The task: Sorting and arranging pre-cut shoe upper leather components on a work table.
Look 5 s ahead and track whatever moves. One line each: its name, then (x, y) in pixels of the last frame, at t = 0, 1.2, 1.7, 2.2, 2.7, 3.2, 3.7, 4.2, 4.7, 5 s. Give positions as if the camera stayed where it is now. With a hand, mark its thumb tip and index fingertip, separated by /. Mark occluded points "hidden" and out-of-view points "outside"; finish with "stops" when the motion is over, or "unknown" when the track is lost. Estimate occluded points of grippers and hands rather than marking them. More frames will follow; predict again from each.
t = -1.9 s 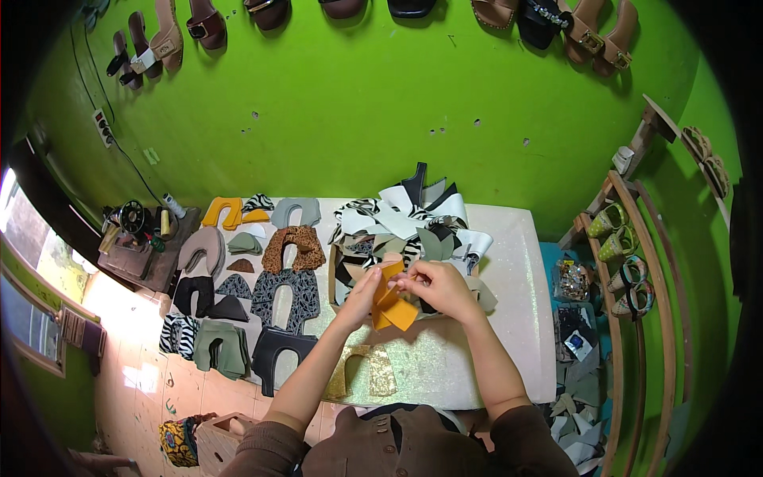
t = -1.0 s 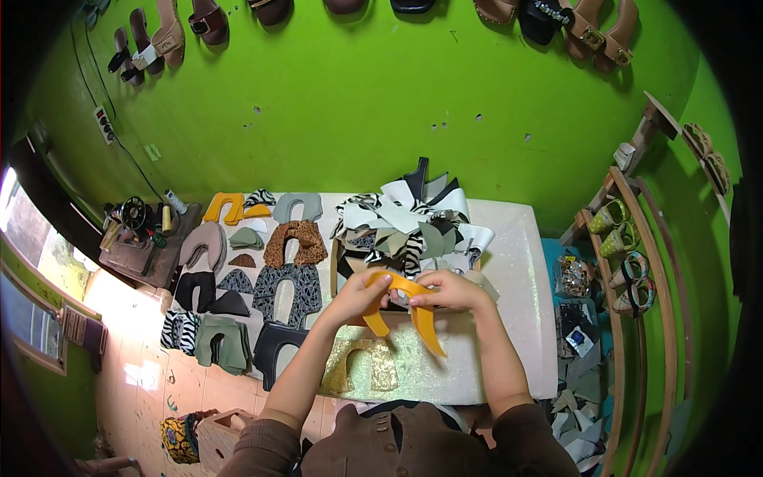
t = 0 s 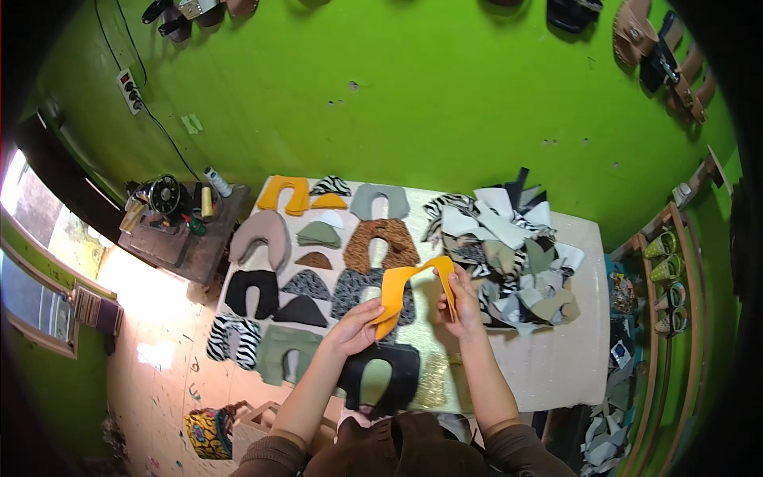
yellow U-shaped leather upper: (412, 281) (291, 191) stops
left hand: (381, 306)/(394, 297) (274, 201)/(270, 192) (279, 223)/(277, 209) (363, 340)/(366, 321) (380, 359)/(380, 334) (372, 351)/(370, 327) (385, 359)/(378, 326) (471, 338)/(475, 320) (465, 289)/(465, 276) (464, 294)/(465, 279)
right hand: (454, 273)/(450, 265) (313, 213)/(310, 200) (324, 225)/(318, 214) (384, 332)/(385, 316) (393, 365)/(400, 341) (389, 354)/(392, 332) (396, 358)/(401, 338) (487, 341)/(482, 334) (460, 289)/(456, 279) (471, 291)/(466, 282)

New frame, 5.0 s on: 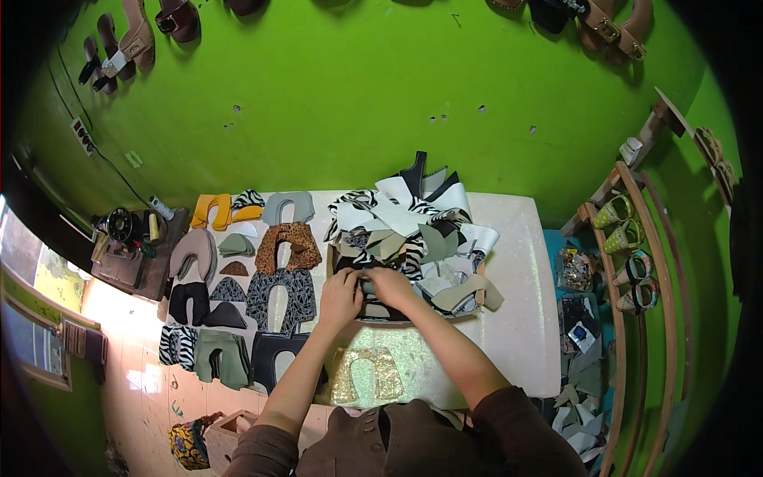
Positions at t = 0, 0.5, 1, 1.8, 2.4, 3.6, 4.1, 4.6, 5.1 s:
yellow half-moon leather piece: hidden (393, 282) (388, 295) (355, 277) (350, 274) (355, 270) (374, 279) (378, 283) (370, 281)
yellow U-shaped leather upper: hidden hidden hidden hidden (413, 258) (414, 257) (412, 291) (398, 302) (391, 307)
left hand: (360, 288)/(359, 273) (365, 287)/(364, 282) (380, 295)/(375, 282) (345, 282)/(343, 281) (341, 279)/(343, 280) (347, 279)/(352, 272) (352, 275)/(374, 275) (375, 291)/(381, 286) (362, 290)/(371, 286)
right hand: (376, 284)/(370, 276) (405, 273)/(399, 270) (403, 284)/(397, 280) (406, 260)/(406, 255) (413, 251)/(416, 252) (431, 254)/(416, 250) (411, 269)/(406, 267) (417, 288)/(398, 269) (406, 311)/(402, 303)

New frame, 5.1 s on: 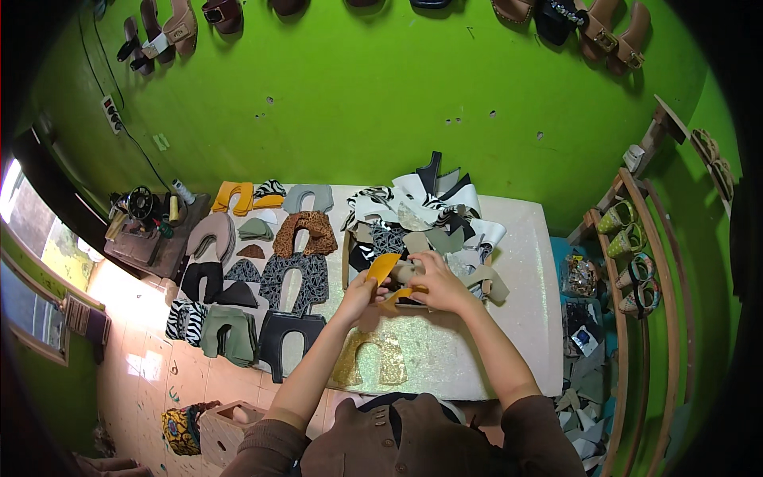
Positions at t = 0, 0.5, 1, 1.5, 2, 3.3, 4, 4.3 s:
yellow half-moon leather piece: (381, 267) (389, 265) (399, 281) (382, 288) stops
yellow U-shaped leather upper: (401, 292) (403, 278) (406, 275) (361, 256) (253, 226) (238, 195) stops
left hand: (374, 274)/(383, 272) (379, 269)/(386, 271) (387, 274)/(392, 277) (334, 250)/(344, 252) (237, 230)/(242, 230) (238, 203)/(238, 190) (236, 203)/(235, 191) (245, 224)/(249, 218)
right hand: (414, 296)/(412, 288) (415, 279)/(423, 272) (409, 277)/(415, 269) (378, 242)/(375, 238) (269, 222)/(274, 210) (242, 205)/(248, 188) (242, 204)/(247, 189) (247, 235)/(250, 231)

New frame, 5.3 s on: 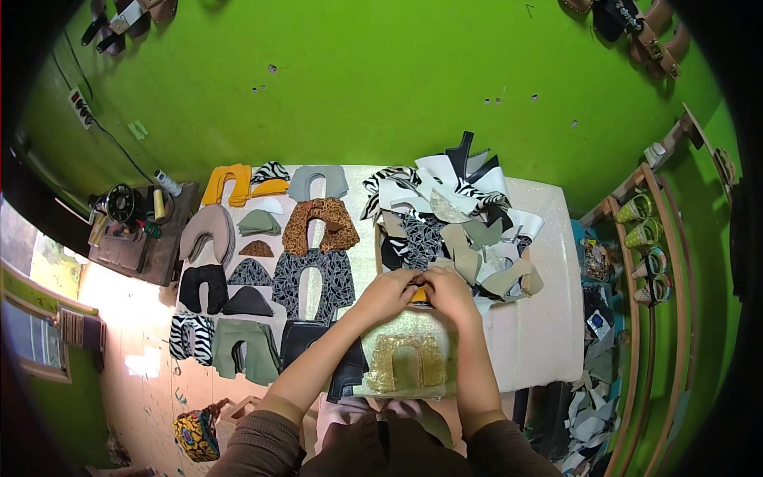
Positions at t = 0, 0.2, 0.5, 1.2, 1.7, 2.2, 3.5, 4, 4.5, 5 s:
yellow half-moon leather piece: (418, 293) (408, 282) (336, 245) (265, 200) (275, 189) (276, 192) (269, 189) stops
grey-black patterned half-moon piece: (421, 240) (421, 240) (421, 240) (421, 240) (421, 240) (421, 240) (422, 240) (426, 233) (437, 234) (377, 256)
left hand: (416, 287)/(418, 275) (403, 278)/(405, 268) (327, 244)/(329, 235) (264, 211)/(262, 199) (274, 201)/(270, 189) (274, 204)/(271, 191) (411, 254)/(406, 234) (418, 248)/(397, 213) (411, 226)/(408, 218) (353, 268)/(348, 252)
right hand: (430, 284)/(424, 281) (418, 273)/(414, 270) (354, 258)/(343, 238) (279, 210)/(279, 199) (287, 199)/(291, 188) (285, 201)/(290, 185) (426, 252)/(439, 234) (442, 232)/(444, 226) (442, 227)/(439, 217) (399, 268)/(404, 242)

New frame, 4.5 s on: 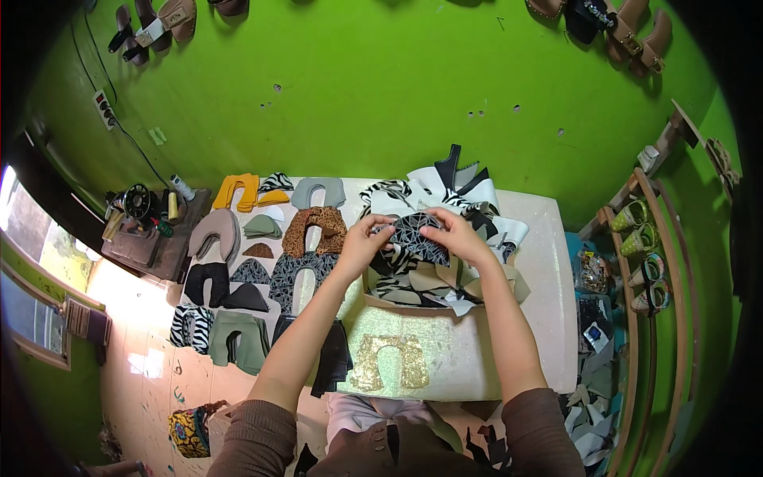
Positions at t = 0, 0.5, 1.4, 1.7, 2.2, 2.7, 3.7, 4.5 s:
grey-black patterned half-moon piece: (415, 236) (361, 257) (254, 273) (255, 274) (248, 272) stops
zebra-print half-moon piece: hidden hidden (401, 244) (401, 244) (401, 244) (412, 239) (399, 267) (404, 283)
left hand: (391, 229)/(390, 222) (340, 268)/(336, 254) (244, 285)/(243, 273) (246, 287)/(246, 276) (269, 275)/(270, 266) (371, 266)/(373, 257) (386, 275)/(389, 277) (377, 281)/(386, 282)
right hand: (420, 230)/(419, 221) (381, 269)/(386, 245) (271, 286)/(269, 277) (271, 286)/(269, 277) (297, 275)/(290, 264) (400, 249)/(425, 237) (398, 286)/(411, 255) (409, 299)/(419, 274)

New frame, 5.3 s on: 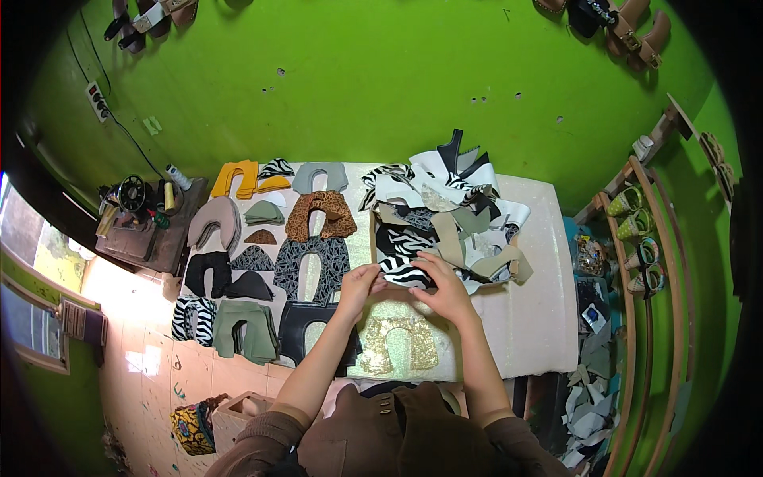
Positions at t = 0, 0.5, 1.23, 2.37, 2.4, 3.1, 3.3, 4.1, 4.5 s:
zebra-print half-moon piece: (404, 273) (401, 274) (386, 272) (396, 257) (396, 258) (322, 276) (305, 283) (266, 276) (269, 238)
left hand: (377, 266)/(383, 268) (375, 269)/(383, 269) (377, 269)/(384, 274) (374, 265)/(385, 266) (374, 265)/(384, 265) (310, 274)/(321, 272) (294, 280)/(304, 278) (257, 283)/(259, 267) (258, 249)/(256, 228)
right hand: (414, 290)/(418, 263) (411, 288)/(415, 261) (395, 283)/(397, 258) (397, 261)/(398, 263) (396, 262)/(397, 266) (324, 289)/(332, 258) (308, 294)/(313, 266) (273, 290)/(275, 262) (272, 249)/(272, 222)

